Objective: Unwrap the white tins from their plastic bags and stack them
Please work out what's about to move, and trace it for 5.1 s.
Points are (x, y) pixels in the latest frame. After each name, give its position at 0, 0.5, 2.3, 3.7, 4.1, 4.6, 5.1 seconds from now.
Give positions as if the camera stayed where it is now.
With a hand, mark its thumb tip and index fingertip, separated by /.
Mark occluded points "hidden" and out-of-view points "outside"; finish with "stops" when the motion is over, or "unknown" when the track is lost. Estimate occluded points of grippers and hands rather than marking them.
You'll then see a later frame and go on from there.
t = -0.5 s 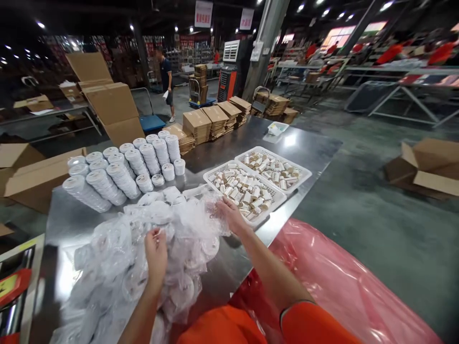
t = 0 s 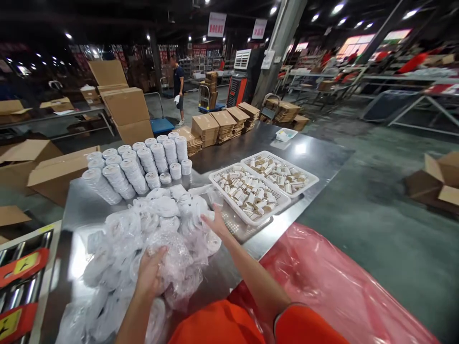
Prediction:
clear bubble-wrap bag: (172, 256) hidden (141, 248) hidden hidden hidden (128, 258)
stack of round white tins: (186, 165) (186, 165) (186, 165) (189, 162) (195, 159) (171, 240) (160, 295)
right hand: (202, 213)/(207, 206) (209, 192)/(212, 193) (169, 230)/(173, 229) (186, 168)/(189, 163) (191, 161)/(197, 159) (187, 229)/(169, 236) (169, 278)/(152, 290)

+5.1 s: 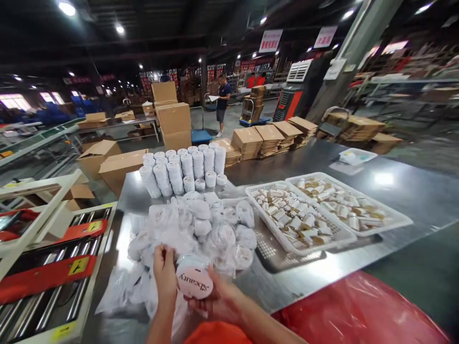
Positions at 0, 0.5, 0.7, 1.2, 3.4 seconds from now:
clear bubble-wrap bag: (171, 239) (160, 245) (161, 258) (164, 264) hidden
stack of round white tins: (194, 278) (204, 266) (197, 267) (202, 277) hidden
left hand: (172, 245)/(172, 251) (174, 261)/(172, 259) (189, 264)/(185, 263) (189, 274)/(194, 273) (209, 226)/(206, 231)
right hand: (205, 265)/(187, 272) (218, 266)/(202, 267) (207, 264)/(197, 258) (203, 281)/(201, 253) (230, 202)/(230, 201)

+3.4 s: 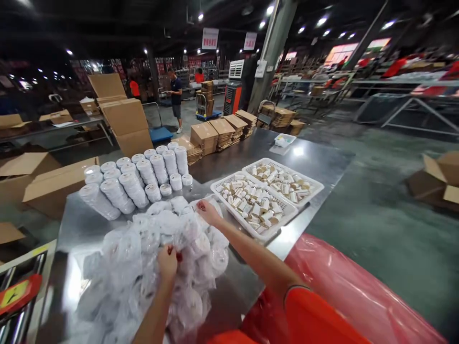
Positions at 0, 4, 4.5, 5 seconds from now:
clear bubble-wrap bag: (208, 205) (121, 283) outside (130, 335)
stack of round white tins: (175, 179) hidden (169, 335) (173, 315)
left hand: (179, 242)/(176, 250) (125, 307)/(128, 302) outside outside

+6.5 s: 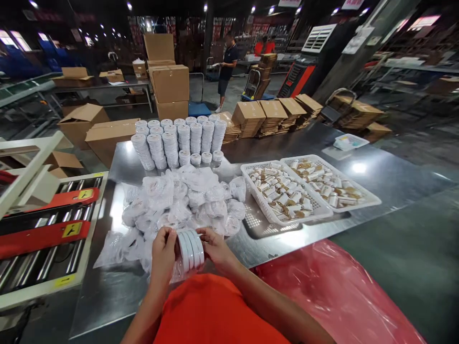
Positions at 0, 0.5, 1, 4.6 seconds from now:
clear bubble-wrap bag: (185, 254) (197, 248) (203, 244) hidden
stack of round white tins: (190, 249) (198, 252) (203, 248) hidden
left hand: (175, 230)/(175, 239) (185, 238)/(181, 246) (190, 242)/(189, 243) (155, 218)/(148, 220)
right hand: (195, 240)/(195, 233) (214, 235)/(205, 241) (224, 240)/(216, 244) (210, 220)/(215, 213)

